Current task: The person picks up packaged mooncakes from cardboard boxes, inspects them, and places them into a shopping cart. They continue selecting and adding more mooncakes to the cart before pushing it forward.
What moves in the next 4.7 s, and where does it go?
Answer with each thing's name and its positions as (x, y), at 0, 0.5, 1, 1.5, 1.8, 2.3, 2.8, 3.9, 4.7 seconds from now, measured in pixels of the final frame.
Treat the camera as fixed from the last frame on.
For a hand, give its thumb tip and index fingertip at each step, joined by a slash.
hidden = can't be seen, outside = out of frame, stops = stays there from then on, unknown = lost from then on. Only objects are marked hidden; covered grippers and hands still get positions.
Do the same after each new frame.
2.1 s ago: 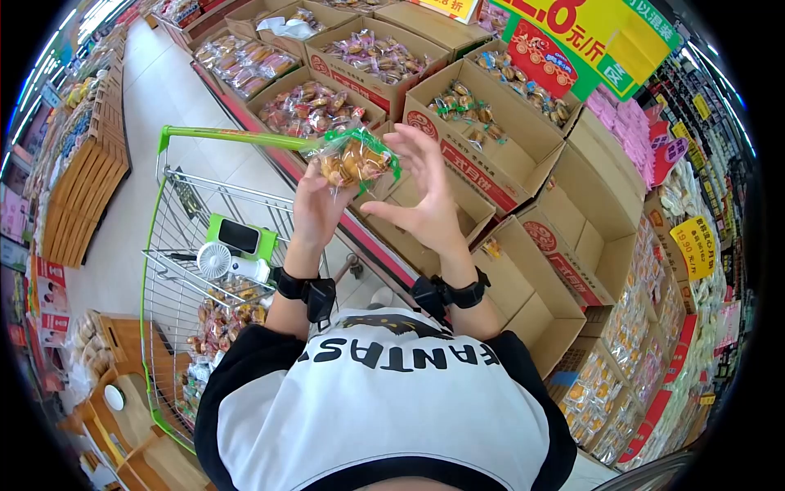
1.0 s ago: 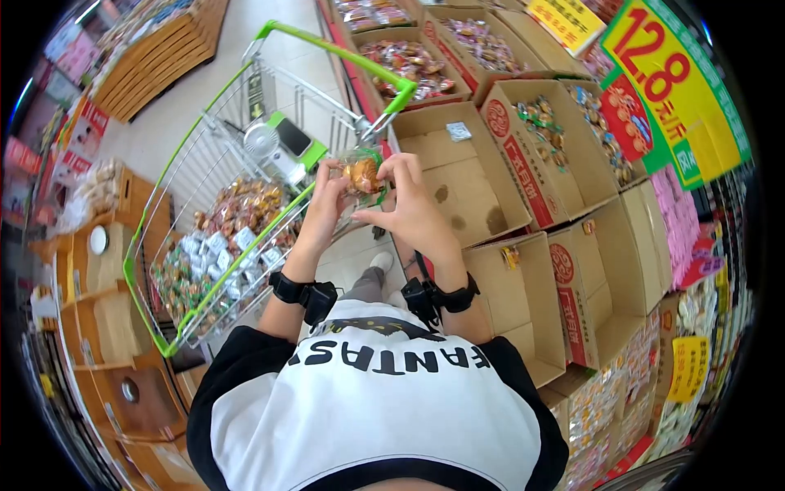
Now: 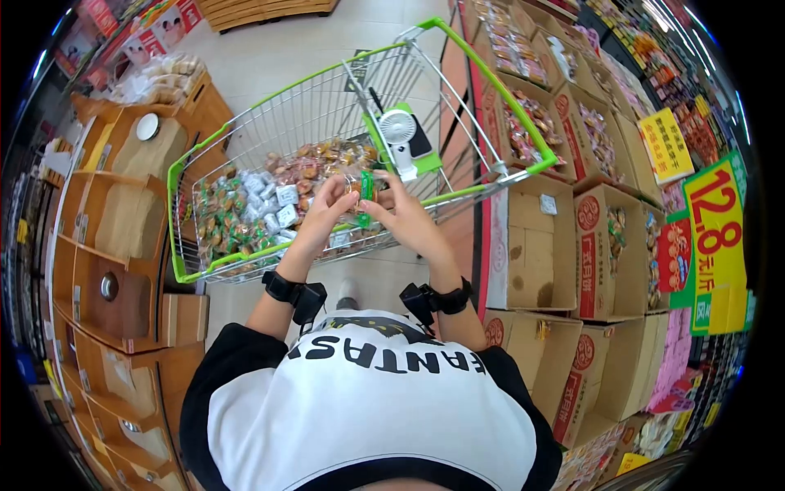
bunch of green-trimmed mooncake packets: (364, 195) (260, 199) (225, 220) (203, 201) (199, 200) hidden hidden hidden hidden
left hand: (352, 190)/(349, 181) (250, 202)/(252, 194) (218, 225)/(217, 220) (199, 211)/(198, 206) (183, 208)/(186, 202) (217, 214)/(224, 210) (260, 211)/(267, 210) (446, 246)/(454, 247) (546, 287)/(549, 290)
right hand: (367, 199)/(381, 170) (259, 195)/(269, 183) (228, 210)/(241, 208) (209, 198)/(219, 195) (215, 198)/(213, 185) (250, 203)/(248, 199) (275, 207)/(273, 202) (466, 246)/(462, 235) (565, 287)/(564, 278)

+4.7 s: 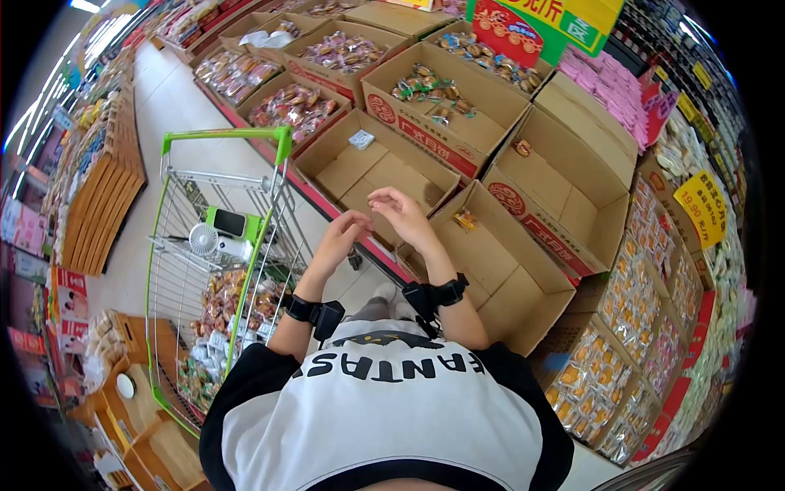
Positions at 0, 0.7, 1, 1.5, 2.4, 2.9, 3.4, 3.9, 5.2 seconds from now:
green-trimmed mooncake packet: (439, 115) (439, 115) (439, 115) (439, 115) (439, 115) (439, 115) (443, 115) (451, 112) (467, 122)
left hand: (361, 221)/(370, 218) (371, 167)/(381, 169) (385, 140)/(393, 142) (420, 87)/(429, 91) (445, 89)/(441, 96) (436, 117)/(432, 120) (440, 120)/(436, 124) (450, 112)/(452, 119) (461, 124)/(466, 117)
right hand: (377, 200)/(372, 194) (403, 148)/(402, 142) (429, 127)/(427, 121) (466, 89)/(467, 85) (464, 103)/(465, 104) (464, 119)/(464, 120) (458, 125)/(456, 128) (455, 130)/(458, 130) (461, 129)/(469, 124)

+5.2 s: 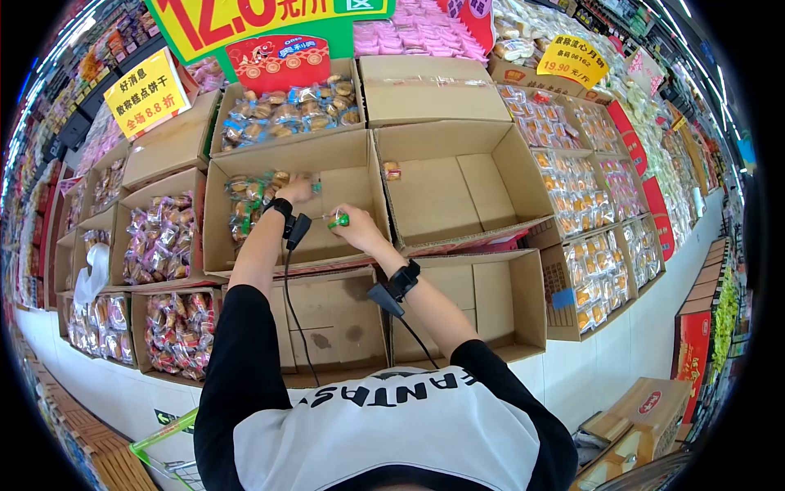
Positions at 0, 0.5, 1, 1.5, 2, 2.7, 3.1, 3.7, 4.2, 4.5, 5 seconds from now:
green-trimmed mooncake packet: (336, 220) (337, 220) (340, 218) (333, 214) (368, 308) (326, 371) (260, 449) (303, 471) outside outside outside
green-trimmed mooncake packet: (310, 185) (305, 190) (296, 160) (246, 273) (271, 319) (267, 393) (239, 444) (296, 479) outside outside outside
left hand: (313, 196)/(310, 183) (306, 194)/(310, 194) (272, 163)/(286, 144) (232, 279)/(225, 259) (262, 329)/(240, 300) (263, 400)/(231, 378) (229, 458)/(209, 432) (323, 477)/(268, 474) outside outside outside
right hand: (334, 227)/(335, 213) (335, 226)/(335, 214) (334, 223)/(337, 208) (330, 226)/(340, 205) (371, 312)/(392, 320) (327, 384)/(340, 343) (271, 454)/(257, 429) (315, 476)/(295, 458) outside outside outside

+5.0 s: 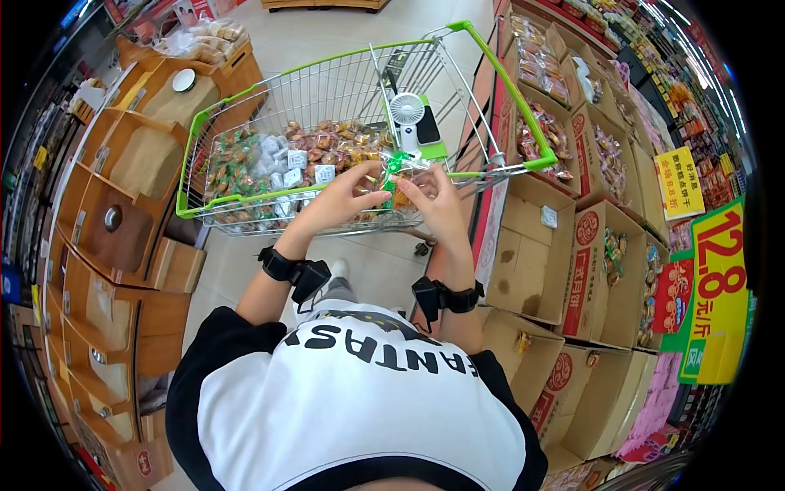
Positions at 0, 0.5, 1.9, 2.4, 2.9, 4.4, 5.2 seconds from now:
green-trimmed mooncake packet: (402, 180) (324, 136) (240, 153) hidden hidden hidden hidden
green-trimmed mooncake packet: (383, 180) (307, 135) (233, 153) hidden hidden hidden hidden
left hand: (386, 196)/(386, 167) (302, 142)/(301, 124) (228, 149)/(229, 150) (210, 140)/(216, 137) (233, 143)/(239, 142) (422, 223)/(434, 215) (538, 273)/(542, 277)
right hand: (400, 181)/(414, 173) (330, 133)/(339, 120) (238, 147)/(250, 151) (250, 128)/(251, 128) (263, 137)/(265, 137) (440, 216)/(438, 205) (556, 280)/(558, 276)

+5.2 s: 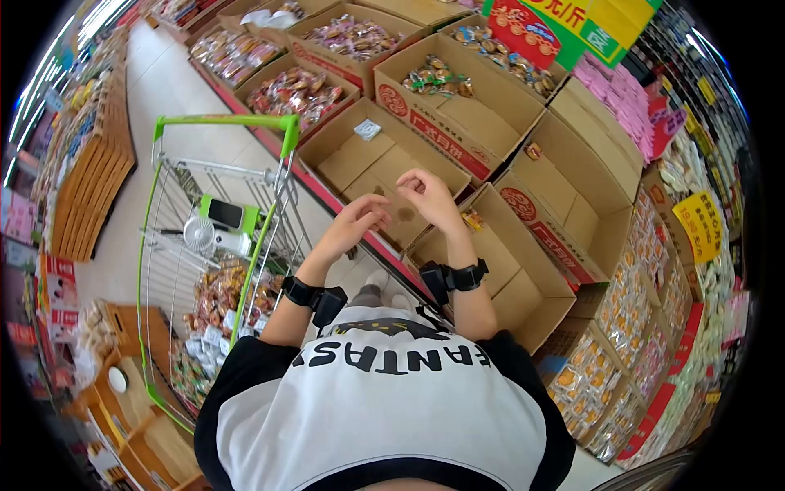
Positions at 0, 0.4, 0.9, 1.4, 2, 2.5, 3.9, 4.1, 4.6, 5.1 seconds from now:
left hand: (380, 209)/(390, 203) (390, 156)/(400, 158) (414, 49)/(418, 61) (433, 45)/(431, 50) (413, 91)/(404, 92) (397, 101)/(398, 103) (397, 100)/(402, 104) (397, 102)/(401, 104) (398, 101)/(400, 104) (405, 99)/(405, 100)
right hand: (402, 186)/(401, 182) (440, 140)/(435, 137) (526, 85)/(517, 91) (505, 73)/(504, 76) (493, 98)/(490, 102) (485, 106)/(483, 109) unknown

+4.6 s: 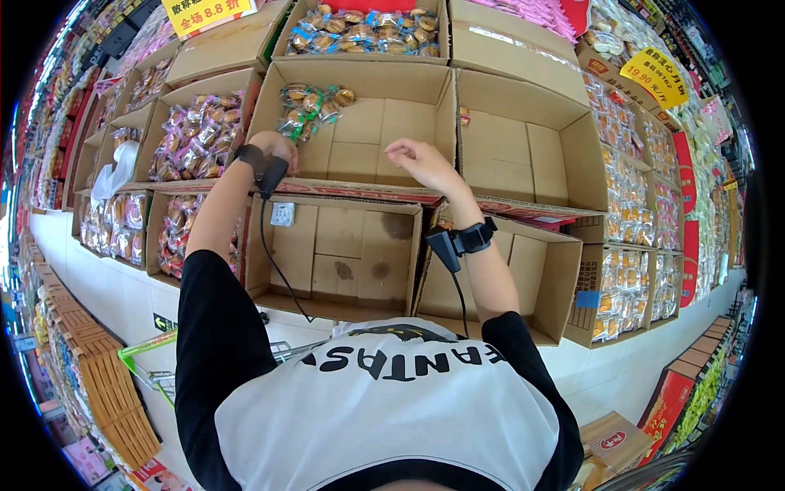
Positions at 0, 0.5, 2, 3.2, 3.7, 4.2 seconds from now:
green-trimmed mooncake packet: hidden hidden (307, 189) (212, 381) (213, 426) (270, 448)
green-trimmed mooncake packet: hidden hidden (361, 209) (285, 341) (251, 384) (279, 409)
left hand: (289, 171)/(292, 169) (294, 167)/(294, 164) (291, 200)/(292, 179) (236, 389)/(231, 403) (237, 428)/(226, 441) (287, 445)/(263, 458)
right hand: (390, 154)/(388, 152) (391, 155)/(388, 153) (363, 226)/(363, 189) (292, 354)/(283, 316) (248, 386)/(235, 367) (284, 415)/(273, 392)

